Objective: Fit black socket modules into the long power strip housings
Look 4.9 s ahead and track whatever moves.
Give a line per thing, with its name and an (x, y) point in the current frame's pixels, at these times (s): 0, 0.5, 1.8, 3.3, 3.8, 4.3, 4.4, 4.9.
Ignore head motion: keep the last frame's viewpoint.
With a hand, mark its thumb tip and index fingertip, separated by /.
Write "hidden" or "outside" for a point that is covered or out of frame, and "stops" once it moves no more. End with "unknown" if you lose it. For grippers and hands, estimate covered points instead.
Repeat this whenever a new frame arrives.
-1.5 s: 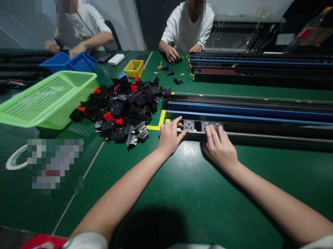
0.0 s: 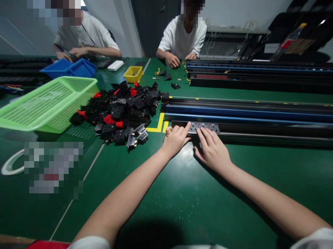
black socket module: (194, 128) (193, 128) (203, 128) stops
black socket module: hidden hidden hidden (169, 115) (165, 123) (167, 128) stops
black socket module with red dot: (214, 128) (214, 128) (225, 127) stops
black socket module with red dot: (204, 128) (204, 128) (214, 127) stops
left hand: (189, 138)/(190, 123) (189, 138)/(190, 123) (156, 115)/(154, 112) (166, 115)/(162, 109) (165, 120)/(165, 117) (165, 121)/(166, 120) (166, 121)/(167, 120) (164, 121)/(164, 120)
right hand: (197, 147)/(198, 130) (194, 145)/(195, 130) (205, 139)/(208, 131) (202, 142)/(198, 128) stops

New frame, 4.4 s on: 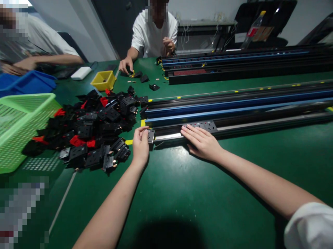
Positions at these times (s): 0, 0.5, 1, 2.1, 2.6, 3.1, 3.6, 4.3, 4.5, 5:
black socket module: (188, 128) (188, 128) (188, 128) (188, 128) hidden hidden hidden (195, 128) (199, 127) (199, 127)
black socket module: (151, 137) (150, 134) (152, 134) (158, 133) (172, 131) (177, 131) (178, 131) (184, 129) (188, 129) (187, 129)
black socket module with red dot: (211, 127) (211, 127) (211, 127) (211, 127) (211, 127) (211, 127) (211, 127) (217, 126) (221, 125) (221, 125)
black socket module with red dot: (201, 127) (201, 127) (201, 127) (201, 127) (201, 127) (201, 127) (201, 127) (206, 127) (210, 126) (211, 126)
left hand: (146, 130)/(148, 128) (144, 130)/(145, 128) (146, 130)/(148, 127) (161, 133)/(151, 124) (168, 138)/(163, 132) (176, 143)/(174, 126) (177, 142)/(175, 126) (176, 143)/(175, 129) (177, 144)/(174, 130) (95, 130)/(83, 124)
right hand: (190, 144)/(181, 131) (191, 143)/(181, 131) (189, 147)/(181, 132) (188, 146)/(181, 132) (189, 146)/(181, 131) (188, 147)/(180, 132) (187, 148)/(180, 132) (186, 146)/(186, 130) (187, 146)/(190, 129) (189, 142)/(192, 129)

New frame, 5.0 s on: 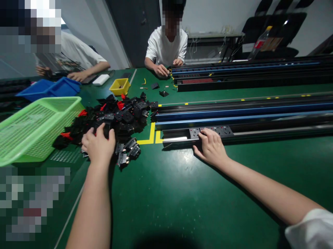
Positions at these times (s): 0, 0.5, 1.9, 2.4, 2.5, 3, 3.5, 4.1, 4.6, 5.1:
black socket module: hidden hidden (155, 137) (155, 142) (156, 143) (159, 140) (159, 137) (159, 135) (162, 136) (163, 136)
left hand: (114, 129)/(104, 124) (122, 134)/(107, 123) (159, 145)/(150, 131) (157, 147)/(152, 136) (157, 143)/(152, 136) (158, 134)/(157, 128) (156, 130)/(157, 128) (156, 131)/(156, 129) (157, 132)/(160, 129) (158, 132)/(160, 127)
right hand: (195, 146)/(199, 133) (194, 147)/(192, 130) (193, 147)/(188, 133) (194, 146)/(189, 132) (194, 146)/(189, 132) (188, 143)/(189, 126) stops

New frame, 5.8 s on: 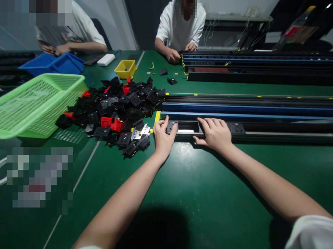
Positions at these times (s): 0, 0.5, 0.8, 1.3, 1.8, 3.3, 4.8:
black socket module: (172, 127) (176, 126) (187, 127) (193, 127) (195, 128) (196, 127) (203, 126)
black socket module with red dot: (238, 129) (238, 129) (238, 129) (238, 129) (238, 129) (244, 129) (250, 128)
left hand: (176, 125)/(169, 116) (179, 125)/(169, 114) (183, 128)/(178, 123) (194, 138)/(190, 123) (192, 137)/(191, 124) (187, 140)/(192, 123) (147, 116)/(139, 108)
right hand: (194, 137)/(199, 118) (195, 137)/(199, 119) (195, 137)/(200, 118) (194, 137)/(199, 118) (195, 137)/(199, 119) (197, 141)/(200, 127) (201, 138)/(196, 126)

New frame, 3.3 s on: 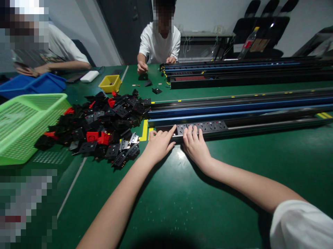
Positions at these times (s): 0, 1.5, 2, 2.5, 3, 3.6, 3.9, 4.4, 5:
black socket module: (202, 128) hidden (209, 126) stops
black socket module: hidden hidden hidden (134, 153) (134, 153) (144, 157) (145, 157) (149, 157) (149, 155)
left hand: (174, 142)/(176, 126) (134, 125)/(125, 119) (137, 128)/(127, 121) (133, 151)/(127, 148) (135, 152)/(132, 152) (144, 157)/(139, 156) (146, 157)/(141, 155) (149, 157)/(144, 156) (151, 156)/(144, 158)

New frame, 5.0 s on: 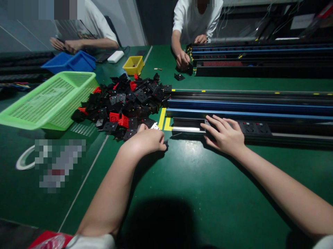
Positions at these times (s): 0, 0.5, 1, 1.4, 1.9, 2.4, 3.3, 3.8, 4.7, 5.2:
black socket module: (163, 145) (170, 144) (165, 146) (161, 145) (161, 146) (161, 138) (168, 117) (167, 124) (170, 124) (176, 124)
left hand: (165, 147)/(159, 148) (168, 150)/(166, 150) (171, 153)/(165, 144) (158, 154)/(161, 135) (157, 151)/(160, 140) (162, 146)/(156, 134) (168, 111)/(169, 110) (165, 116)/(168, 118) (166, 118)/(170, 115) (181, 124)/(175, 112)

